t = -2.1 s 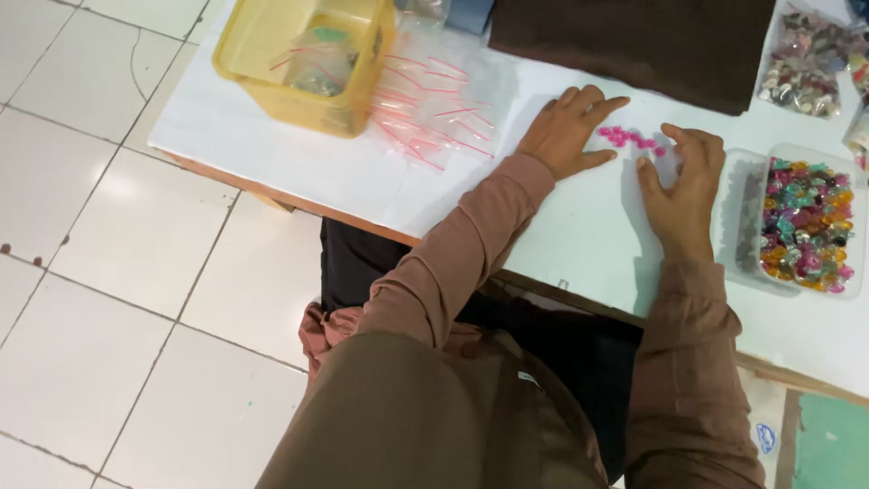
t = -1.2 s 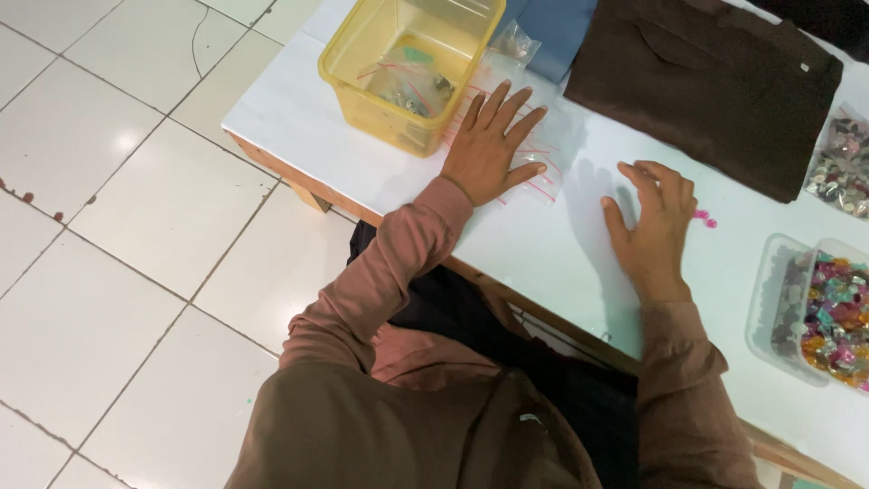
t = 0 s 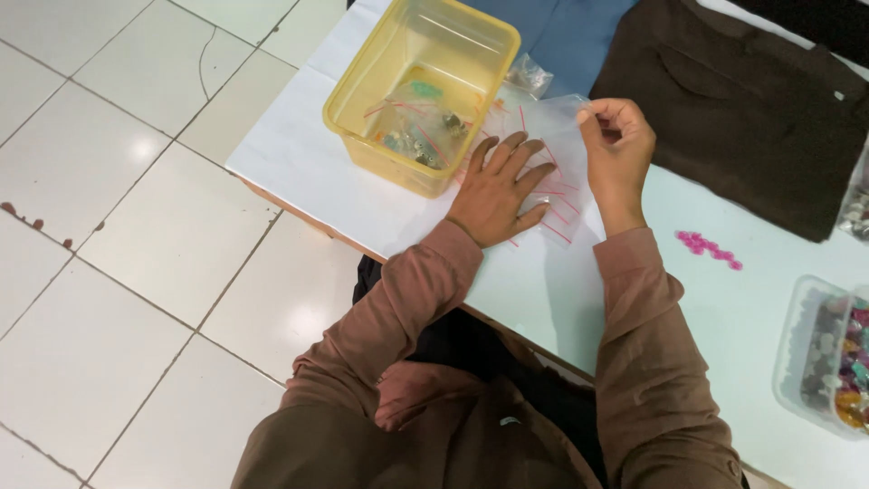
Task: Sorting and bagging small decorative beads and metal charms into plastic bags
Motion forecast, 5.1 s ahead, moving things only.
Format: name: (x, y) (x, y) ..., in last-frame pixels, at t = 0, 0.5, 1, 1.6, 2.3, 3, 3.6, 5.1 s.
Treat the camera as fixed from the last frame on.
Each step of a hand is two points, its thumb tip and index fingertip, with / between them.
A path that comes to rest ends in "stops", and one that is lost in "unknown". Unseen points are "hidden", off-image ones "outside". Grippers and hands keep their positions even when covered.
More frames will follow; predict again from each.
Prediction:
small clear zip bag with red strip: (559, 125) (695, 166) (649, 215) (701, 204) (686, 224) (684, 230) (691, 239) (693, 240)
left hand: (549, 206)/(550, 168) (568, 223)/(574, 187) (597, 199)/(591, 199) (660, 197)/(635, 216) (690, 233)/(704, 226) (696, 215)/(699, 216) (696, 234)/(690, 224) (680, 256)/(734, 208)
right hand: (580, 114)/(586, 110) (699, 203)/(710, 191) (667, 227)/(669, 221) (710, 223)/(728, 233) (709, 212)/(715, 202) (733, 219)/(731, 207) (714, 235)/(720, 229) (696, 253)/(690, 250)

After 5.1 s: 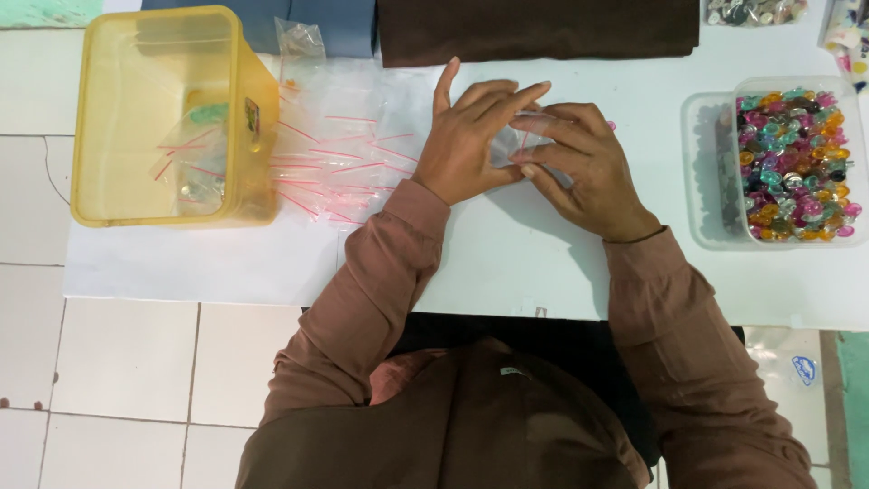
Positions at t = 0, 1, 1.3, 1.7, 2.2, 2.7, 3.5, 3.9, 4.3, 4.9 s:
small clear zip bag with red strip: (521, 143) (511, 138) (512, 113) (507, 108) (524, 128) (535, 140) (522, 141) (504, 123) (500, 110) (504, 112)
bunch of pink beads: (539, 132) (539, 132) (539, 132) (542, 128) (560, 129) (552, 129) (533, 131) (552, 130) (492, 148) (493, 150)
left hand: (532, 159)/(542, 88) (539, 159)/(538, 119) (537, 132)/(526, 90) (535, 124)/(521, 79) (542, 135)/(547, 104) (546, 145)/(553, 115) (543, 149)/(553, 120) (526, 118)/(530, 86) stops
right hand: (521, 161)/(517, 158) (528, 147)/(517, 144) (576, 119)/(565, 104) (560, 139)/(541, 117) (581, 129)/(560, 121) (586, 118)/(569, 113) (556, 120)/(534, 108) (535, 149)/(565, 95) (522, 127)/(512, 111) (551, 123)/(537, 117)

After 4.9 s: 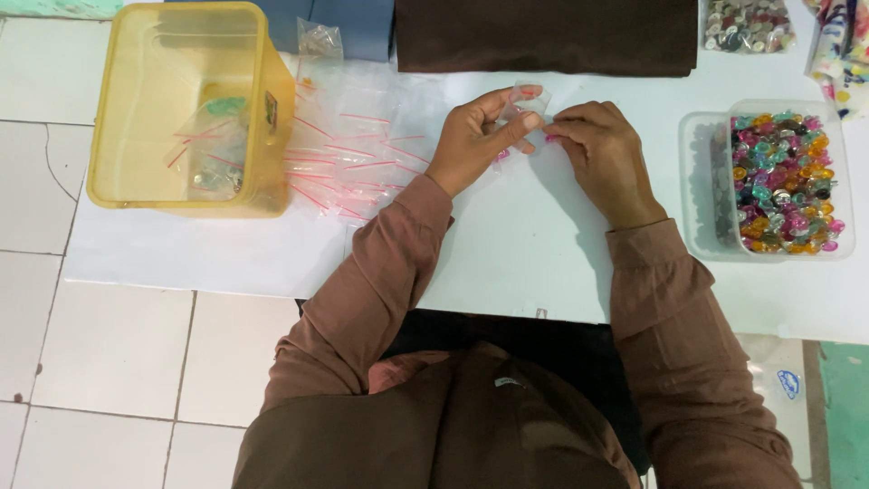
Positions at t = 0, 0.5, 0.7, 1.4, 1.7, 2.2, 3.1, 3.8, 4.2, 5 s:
small clear zip bag with red strip: (516, 118) (524, 122) (525, 127) (535, 144) (537, 139) (505, 112) (538, 149) (556, 137) (558, 129) (544, 149)
bunch of pink beads: (502, 155) (505, 159) (555, 146) (551, 123) (529, 132) (498, 146) (557, 129) (541, 154) (545, 150) (537, 166)
left hand: (537, 120)/(539, 94) (540, 126)/(541, 100) (538, 129)/(538, 99) (553, 159)/(554, 122) (553, 154)/(553, 119) (519, 101)/(528, 82) (559, 160)/(562, 129) (560, 170)/(566, 143) (559, 174)/(559, 137) (549, 132)/(550, 127)
right hand: (558, 132)/(546, 126) (564, 127)/(544, 128) (570, 126)/(554, 122) (562, 125)/(563, 119) (572, 116)/(568, 109) (529, 159)/(520, 124) (564, 126)/(560, 121) (589, 107)/(590, 115) (586, 112)/(589, 119) (561, 129)/(566, 139)

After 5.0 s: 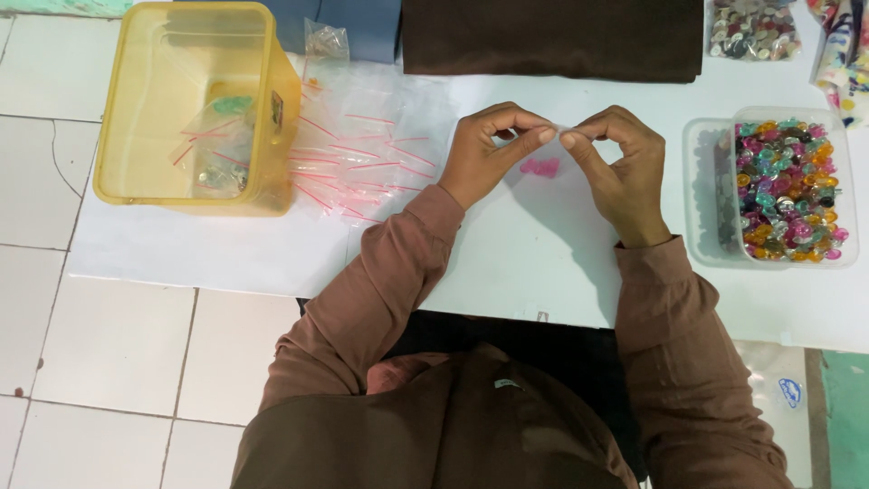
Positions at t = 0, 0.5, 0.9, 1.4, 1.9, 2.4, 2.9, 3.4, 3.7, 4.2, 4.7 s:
small clear zip bag with red strip: (547, 151) (546, 150) (547, 152) (567, 119) (555, 142) (547, 146) (550, 142) (560, 102) (557, 103) (562, 111) (567, 119)
bunch of pink beads: (540, 167) (538, 166) (539, 171) (552, 142) (545, 169) (541, 168) (544, 161) (556, 132) (563, 118) (593, 110) (587, 116)
left hand: (553, 134)/(554, 128) (550, 133)/(549, 132) (550, 134)/(547, 137) (560, 151)/(560, 109) (549, 128)/(567, 127) (548, 126)/(549, 121) (546, 120)/(549, 116) (559, 157)/(554, 113) (541, 123)/(547, 119) (531, 116)/(533, 106) (547, 143)/(552, 116)
right hand: (565, 130)/(570, 141) (565, 131)/(567, 142) (562, 134)/(566, 146) (598, 110)/(593, 115) (595, 109)/(597, 98) (566, 123)/(572, 125) (554, 138)/(564, 128) (570, 124)/(554, 118) (588, 113)/(612, 89) (599, 108)/(597, 94) (606, 105)/(610, 86)

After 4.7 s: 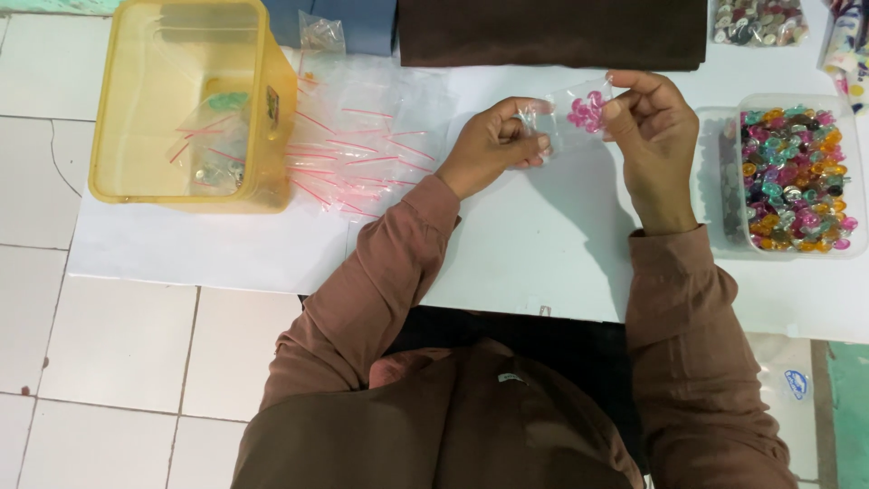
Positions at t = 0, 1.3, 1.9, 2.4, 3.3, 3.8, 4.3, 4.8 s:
small clear zip bag with red strip: (568, 115) (543, 141) (554, 116) (563, 114) (565, 126) (565, 127) (572, 117) (579, 125)
bunch of pink beads: (588, 111) (550, 146) (551, 139) (549, 133) (550, 147) (552, 156) (560, 138) (564, 158)
left hand: (548, 140)/(552, 113) (557, 145)/(560, 106) (549, 126)/(543, 77) (556, 135)/(550, 102) (554, 131)/(553, 120) (556, 132)/(553, 124) (561, 145)/(558, 125) (560, 145)/(556, 153)
right hand: (607, 100)/(612, 80) (555, 137)/(554, 129) (560, 129)/(566, 129) (554, 133)/(559, 135) (554, 139)/(557, 135) (558, 133)/(559, 135) (568, 123)/(572, 128) (566, 129)/(568, 118)

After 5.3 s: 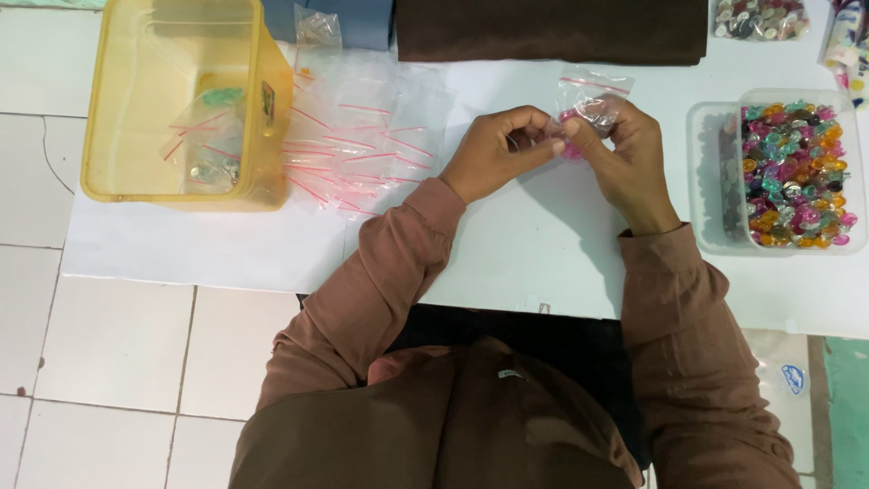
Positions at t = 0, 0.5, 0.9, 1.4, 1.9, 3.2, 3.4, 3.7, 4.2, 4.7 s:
small clear zip bag with red strip: (588, 111) (598, 89) (598, 109) (590, 107) (571, 117) (527, 144) (524, 146) (519, 170) (461, 210) (176, 155)
bunch of pink beads: (570, 143) (572, 116) (568, 121) (567, 133) (552, 146) (515, 171) (513, 176) (510, 195) (450, 229) hidden
left hand: (560, 146)/(558, 137) (555, 126)/(553, 117) (552, 130)/(548, 123) (556, 133)/(555, 117) (554, 130)/(552, 117) (528, 111)/(527, 118) (525, 115)/(523, 123) (518, 138)/(520, 138) (455, 195)/(459, 184) (128, 155)/(145, 133)
right hand: (563, 121)/(568, 127) (568, 118)/(571, 121) (554, 131)/(560, 125) (545, 142)/(550, 136) (566, 120)/(557, 133) (526, 156)/(534, 145) (521, 165)/(533, 158) (511, 184)/(527, 176) (462, 213)/(465, 214) (241, 113)/(194, 121)

